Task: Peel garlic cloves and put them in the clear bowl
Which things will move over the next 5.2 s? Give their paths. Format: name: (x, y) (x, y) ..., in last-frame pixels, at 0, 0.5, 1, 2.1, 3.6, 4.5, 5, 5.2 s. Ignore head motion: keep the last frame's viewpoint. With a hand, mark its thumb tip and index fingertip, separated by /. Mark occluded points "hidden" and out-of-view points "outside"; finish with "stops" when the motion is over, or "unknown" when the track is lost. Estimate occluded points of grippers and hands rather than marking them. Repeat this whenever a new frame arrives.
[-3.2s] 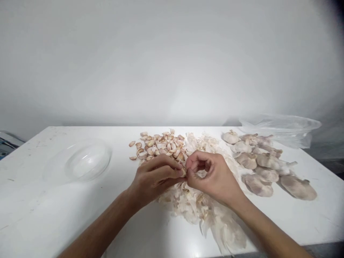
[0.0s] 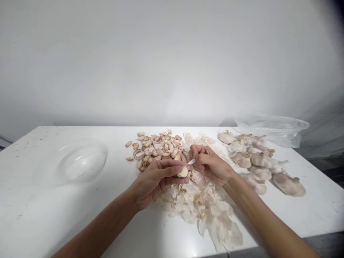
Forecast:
large pale garlic clove: (183, 172) (174, 155) (172, 153) (180, 161) (175, 156) (176, 160) stops
left hand: (183, 168)/(185, 166) (172, 152)/(174, 150) (170, 151)/(169, 149) (180, 163)/(175, 162) (173, 152)/(176, 149) (180, 161)/(180, 156) (184, 168)/(180, 155) (183, 166)/(179, 154)
right hand: (194, 164)/(199, 161) (190, 164)/(189, 168) (176, 159)/(174, 155) (186, 166)/(185, 166) (177, 163)/(175, 151) (182, 160)/(178, 159) (186, 149)/(187, 153) (187, 149)/(188, 152)

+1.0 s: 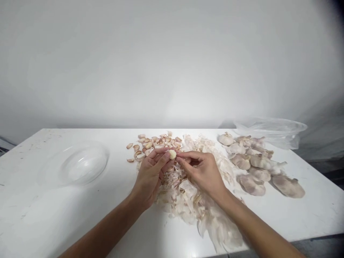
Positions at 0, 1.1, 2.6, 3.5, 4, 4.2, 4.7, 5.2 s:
large pale garlic clove: (172, 154) (180, 162) (175, 157) (176, 161) (177, 162) (176, 161) (174, 161) (177, 161)
left hand: (171, 152)/(170, 150) (181, 164)/(176, 163) (174, 153)/(177, 150) (180, 162)/(180, 157) (184, 169)/(180, 156) (183, 167)/(179, 155) (178, 165)/(179, 157) (182, 166)/(178, 155)
right hand: (177, 160)/(174, 156) (186, 167)/(185, 167) (178, 164)/(175, 153) (182, 161)/(178, 160) (186, 151)/(187, 155) (187, 150)/(188, 154) (178, 162)/(176, 158) (182, 158)/(181, 160)

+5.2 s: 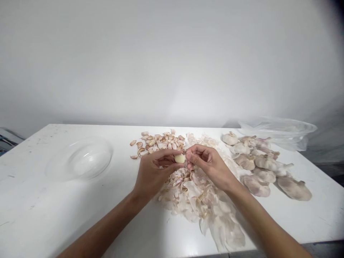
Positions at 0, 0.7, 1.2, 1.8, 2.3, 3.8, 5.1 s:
large pale garlic clove: (180, 158) (174, 149) (179, 153) (180, 157) (180, 156) (184, 161) (179, 157)
left hand: (185, 163)/(182, 153) (171, 148)/(175, 141) (177, 152)/(182, 147) (181, 157)/(184, 153) (178, 154)/(184, 149) (184, 164)/(181, 159) (178, 153)/(182, 152)
right hand: (186, 156)/(184, 158) (185, 161)/(187, 164) (185, 156)/(183, 152) (184, 164)/(182, 162) (188, 158)/(187, 158) (192, 163)/(190, 164) (187, 158)/(186, 163)

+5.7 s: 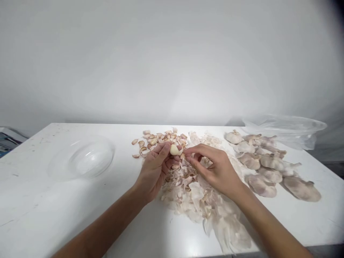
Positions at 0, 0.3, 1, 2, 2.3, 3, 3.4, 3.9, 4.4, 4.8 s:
large pale garlic clove: (174, 150) (182, 155) (188, 161) (185, 159) (187, 161) (189, 163) (177, 152) (180, 153) (182, 157) (178, 156)
left hand: (171, 142)/(176, 146) (179, 150)/(181, 151) (186, 160)/(186, 159) (184, 157)/(185, 155) (188, 161)/(187, 158) (188, 163)/(187, 161) (173, 145)/(177, 144) (176, 147)/(181, 147) (180, 148)/(185, 151) (176, 148)/(181, 150)
right hand: (188, 159)/(183, 155) (190, 160)/(184, 156) (195, 164)/(192, 166) (194, 163)/(190, 162) (195, 164)/(190, 163) (195, 165)/(195, 165) (195, 165)/(193, 165) (187, 160)/(186, 156) (189, 158)/(188, 159) (191, 156)/(192, 161)

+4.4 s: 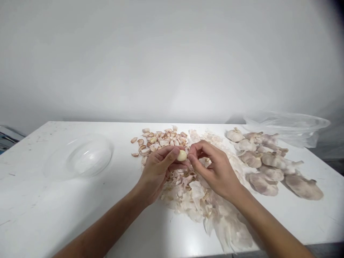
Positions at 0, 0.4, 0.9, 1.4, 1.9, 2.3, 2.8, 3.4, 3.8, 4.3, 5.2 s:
large pale garlic clove: (182, 156) (178, 154) (179, 155) (180, 160) (179, 158) (180, 158) (180, 155) (182, 155) (184, 156) (187, 153) (190, 157)
left hand: (180, 147)/(186, 150) (176, 146)/(181, 148) (179, 147)/(180, 152) (181, 149)/(184, 156) (179, 148)/(182, 152) (180, 148)/(182, 155) (180, 148)/(183, 152) (186, 168)/(182, 149) (186, 166)/(182, 152) (188, 164)/(181, 145) (190, 169)/(181, 147)
right hand: (189, 156)/(189, 158) (192, 155)/(193, 160) (189, 162)/(185, 159) (191, 162)/(192, 163) (189, 165)/(188, 159) (190, 163)/(190, 164) (194, 153)/(195, 157) (197, 153)/(198, 159) (192, 159)/(183, 151) (193, 156)/(187, 148) (197, 156)/(187, 152)

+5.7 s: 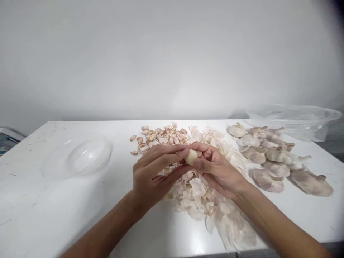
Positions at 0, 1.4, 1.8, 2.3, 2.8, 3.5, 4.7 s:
large pale garlic clove: (191, 157) (88, 156) stops
small unpeeled garlic clove: hidden hidden hidden hidden (184, 143) (180, 143) (188, 167)
left hand: (192, 167)/(195, 155) (96, 135)/(88, 133) (172, 142)/(169, 144) (177, 151)/(178, 148) (181, 152)/(181, 144) (180, 145)/(180, 134) (185, 169)/(187, 172)
right hand: (192, 161)/(185, 152) (186, 149)/(180, 144) (182, 147)/(181, 150) (182, 154)/(180, 148) (187, 139)/(184, 143) (185, 146)/(177, 143) (193, 171)/(196, 169)

